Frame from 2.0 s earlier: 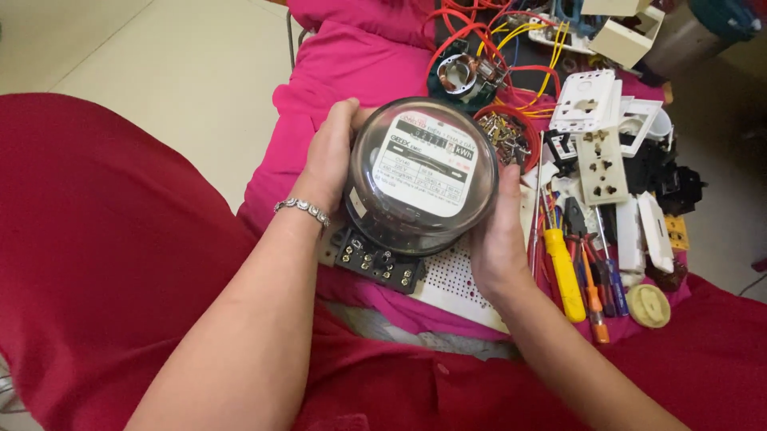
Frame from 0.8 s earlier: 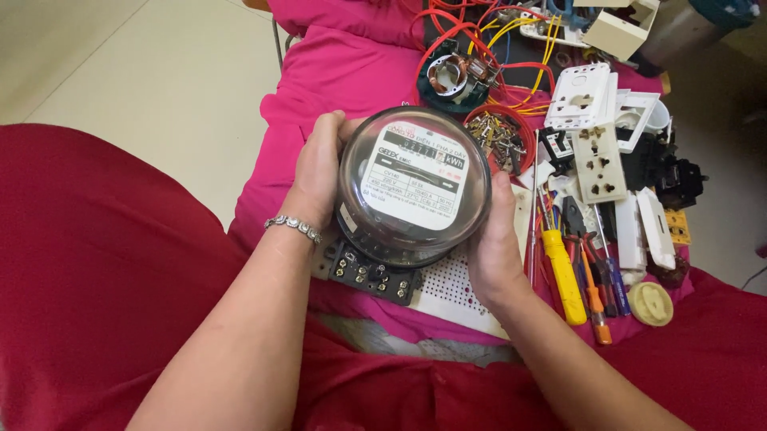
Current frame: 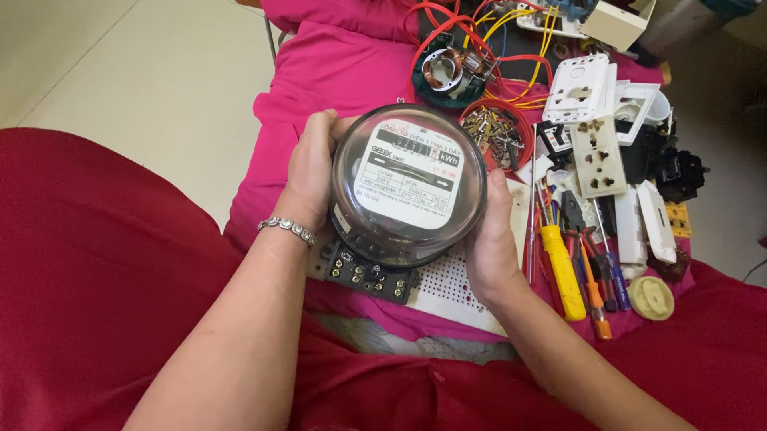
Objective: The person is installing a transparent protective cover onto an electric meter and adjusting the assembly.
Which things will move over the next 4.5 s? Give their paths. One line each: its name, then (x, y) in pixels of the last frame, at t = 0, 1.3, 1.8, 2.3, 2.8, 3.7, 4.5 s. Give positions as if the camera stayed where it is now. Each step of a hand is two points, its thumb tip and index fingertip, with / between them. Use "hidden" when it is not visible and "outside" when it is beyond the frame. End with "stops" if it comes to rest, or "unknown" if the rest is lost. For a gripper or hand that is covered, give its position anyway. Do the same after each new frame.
electric meter with transparent cover: (404, 190) (410, 194) (416, 192) (410, 205) (407, 208) stops
left hand: (339, 110)/(371, 129) (335, 111)/(362, 138) (338, 121)/(373, 132) (349, 120)/(389, 133) (336, 128)/(385, 138) stops
right hand: (508, 170)/(439, 154) (518, 178)/(456, 160) (524, 176)/(463, 159) (446, 131)/(437, 115) (425, 145)/(416, 139) (420, 143)/(412, 144) (417, 145)/(414, 142)

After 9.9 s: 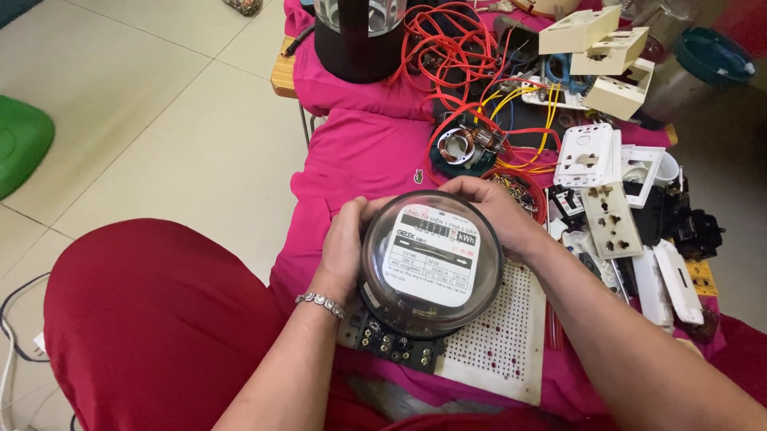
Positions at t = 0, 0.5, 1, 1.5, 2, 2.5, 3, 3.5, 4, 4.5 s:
left hand: (362, 198)/(405, 201) (364, 200)/(403, 205) (367, 199)/(399, 203) (358, 198)/(381, 200) (347, 197)/(385, 202) (346, 199)/(384, 203) (346, 199)/(386, 202) (345, 199)/(390, 202) (345, 199)/(389, 201) (343, 197)/(384, 202)
right hand: (439, 205)/(434, 201) (441, 199)/(437, 197) (452, 195)/(445, 190) (511, 303)/(512, 302) (414, 366)/(409, 351) (411, 364)/(412, 353) (407, 367)/(410, 354) (414, 364)/(399, 344) (401, 360)/(399, 351) (439, 357)/(441, 349)

